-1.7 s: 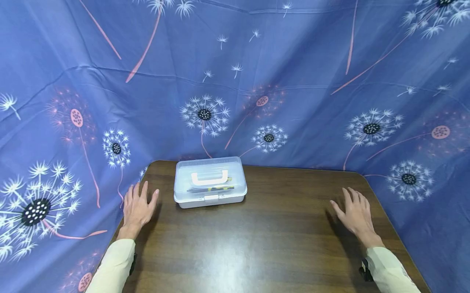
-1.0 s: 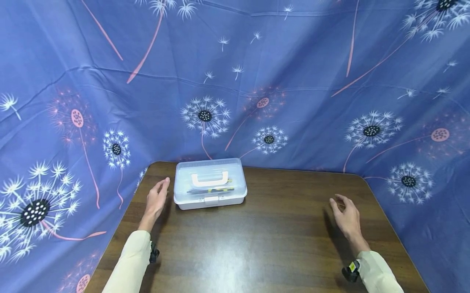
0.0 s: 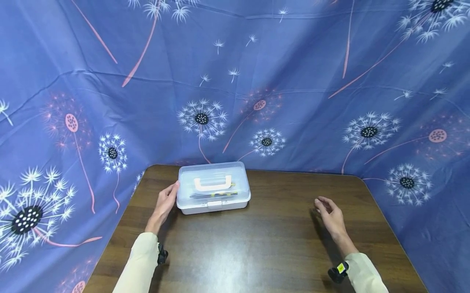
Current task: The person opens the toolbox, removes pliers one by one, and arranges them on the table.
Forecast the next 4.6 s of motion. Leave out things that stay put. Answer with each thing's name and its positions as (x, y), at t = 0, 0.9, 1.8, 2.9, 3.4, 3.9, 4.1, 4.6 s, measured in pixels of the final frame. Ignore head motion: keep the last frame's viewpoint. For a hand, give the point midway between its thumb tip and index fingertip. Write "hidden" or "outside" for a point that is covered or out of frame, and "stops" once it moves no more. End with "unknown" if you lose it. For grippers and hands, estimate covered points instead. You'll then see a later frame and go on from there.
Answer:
translucent white plastic toolbox: (214, 188) (237, 192) (249, 194) (256, 208) (258, 217) (260, 226) stops
left hand: (180, 183) (206, 184) (218, 187) (223, 201) (223, 209) (222, 218) (222, 220) (221, 210)
right hand: (324, 200) (296, 191) (288, 190) (299, 207) (302, 216) (305, 224) (306, 227) (309, 250)

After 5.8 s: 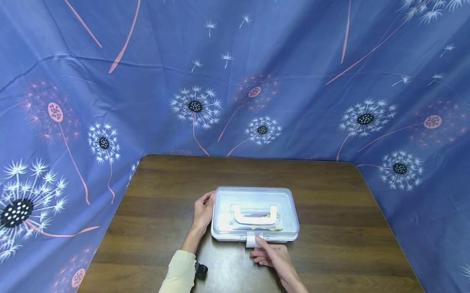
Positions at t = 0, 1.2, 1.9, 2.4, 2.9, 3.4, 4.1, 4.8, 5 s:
translucent white plastic toolbox: (255, 215) (255, 215) (254, 215) (254, 216) (256, 214) (257, 212) (255, 205) (254, 201) (254, 201)
right hand: (260, 246) (261, 252) (296, 236) (297, 233) (301, 224) (302, 215) (304, 185) (297, 174) (296, 172)

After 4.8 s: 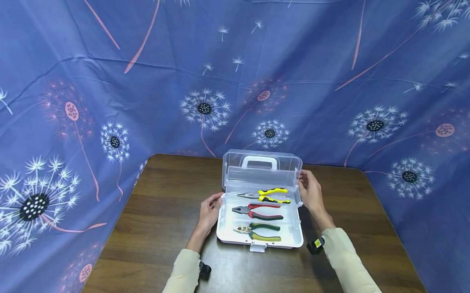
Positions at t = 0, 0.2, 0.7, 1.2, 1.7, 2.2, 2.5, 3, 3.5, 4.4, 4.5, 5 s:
yellow-handled needle-nose pliers: (264, 195) (264, 195) (264, 195) (264, 195) (264, 195) (264, 195) (264, 195) (259, 172) (261, 172) (296, 165) (301, 166) (320, 180)
right hand: (304, 178) (304, 176) (298, 177) (297, 181) (298, 170) (280, 164) (270, 170) (262, 175) (262, 178) (296, 163) (301, 164) (324, 177)

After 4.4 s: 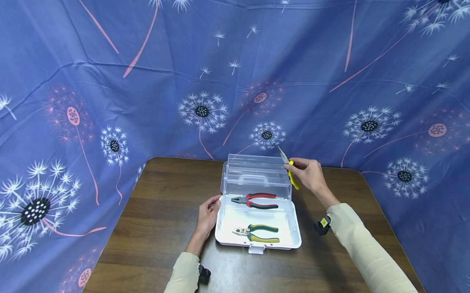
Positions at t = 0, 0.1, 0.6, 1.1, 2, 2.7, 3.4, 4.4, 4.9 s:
yellow-handled needle-nose pliers: (289, 166) (294, 167) (315, 180) (324, 194) (325, 204) (326, 207) stops
right hand: (292, 164) (298, 165) (320, 177) (330, 192) (335, 202) (332, 195) (314, 184) (267, 194) (256, 199)

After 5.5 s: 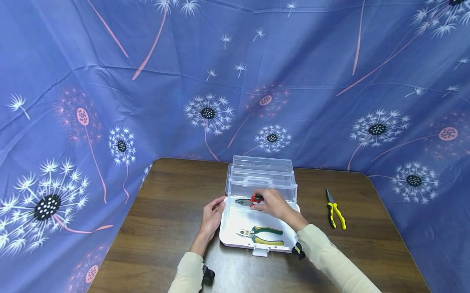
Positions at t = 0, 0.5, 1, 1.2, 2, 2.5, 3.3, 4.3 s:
red and black pliers: (256, 201) (259, 197) (275, 191) (282, 190) (320, 193) (340, 200) (358, 210) (353, 216)
right hand: (255, 205) (255, 200) (273, 190) (281, 188) (323, 189) (342, 194) (359, 206) (362, 210)

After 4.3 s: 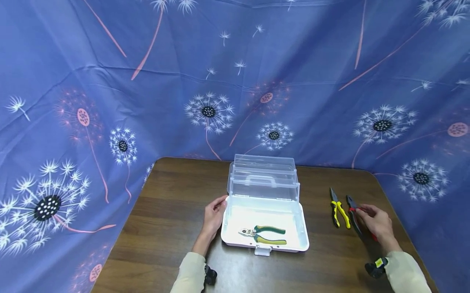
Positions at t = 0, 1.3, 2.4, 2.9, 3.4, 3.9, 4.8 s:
green and yellow pliers: (261, 234) (261, 234) (261, 234) (259, 234) (258, 234) (259, 233) (286, 218)
right hand: (367, 209) (323, 207) (273, 228) (264, 232) (261, 238) (259, 238) (286, 219)

